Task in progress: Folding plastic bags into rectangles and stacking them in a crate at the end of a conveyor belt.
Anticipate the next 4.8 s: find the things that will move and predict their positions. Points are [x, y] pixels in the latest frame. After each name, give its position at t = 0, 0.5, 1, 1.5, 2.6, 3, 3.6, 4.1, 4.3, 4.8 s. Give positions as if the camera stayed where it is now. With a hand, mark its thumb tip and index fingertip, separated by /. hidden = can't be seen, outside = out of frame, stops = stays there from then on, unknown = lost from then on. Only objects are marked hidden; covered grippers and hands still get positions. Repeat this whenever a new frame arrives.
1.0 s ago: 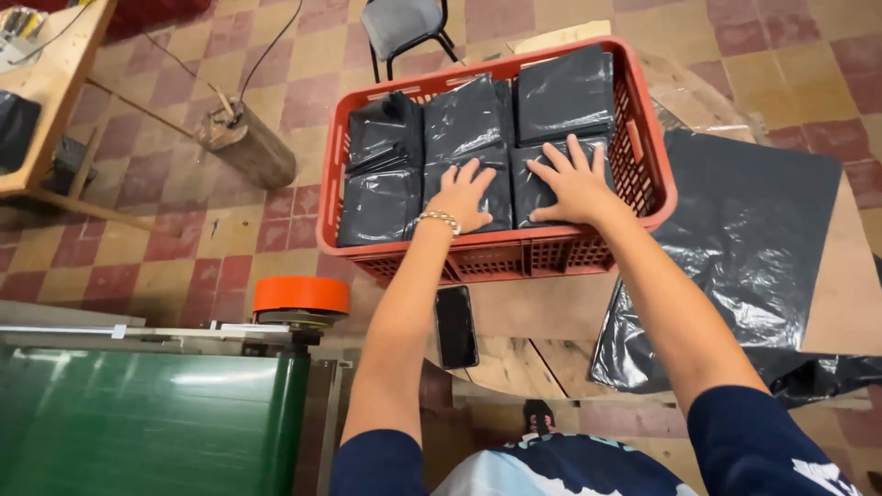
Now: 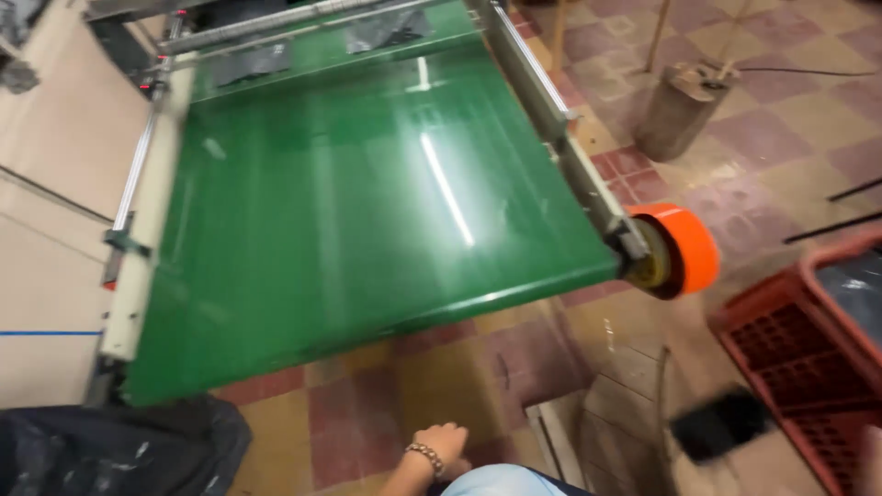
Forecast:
shiny black plastic bag: [387, 29] [387, 29] [387, 29] [387, 29] [445, 222] [442, 218] stops
left hand: [473, 465]/[464, 443] [361, 445]/[364, 417] [336, 418]/[339, 391] [377, 323]/[382, 306] [484, 262]/[476, 263] [480, 253]/[469, 244] [482, 272]/[466, 230] [484, 272]/[467, 231] [484, 272]/[466, 231] [485, 279]/[471, 231]

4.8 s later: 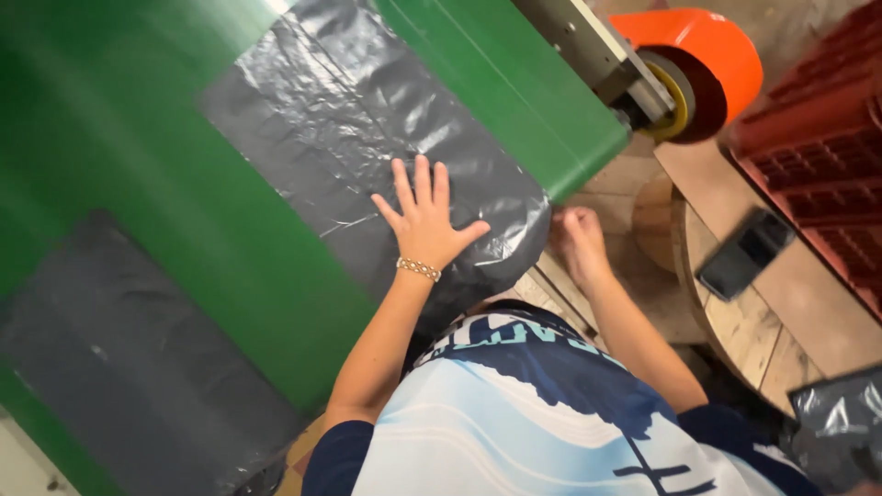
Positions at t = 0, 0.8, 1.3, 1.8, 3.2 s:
shiny black plastic bag: [379, 152] [328, 107] [332, 95] [321, 91] [343, 131]
left hand: [489, 227]/[441, 168] [207, 161]/[275, 146] [274, 137]/[260, 140] [285, 112]/[272, 114] [368, 178]/[313, 142]
right hand: [568, 213]/[562, 210] [327, 21]/[305, 50] [326, 5]/outside [331, 7]/outside [360, 132]/[349, 78]

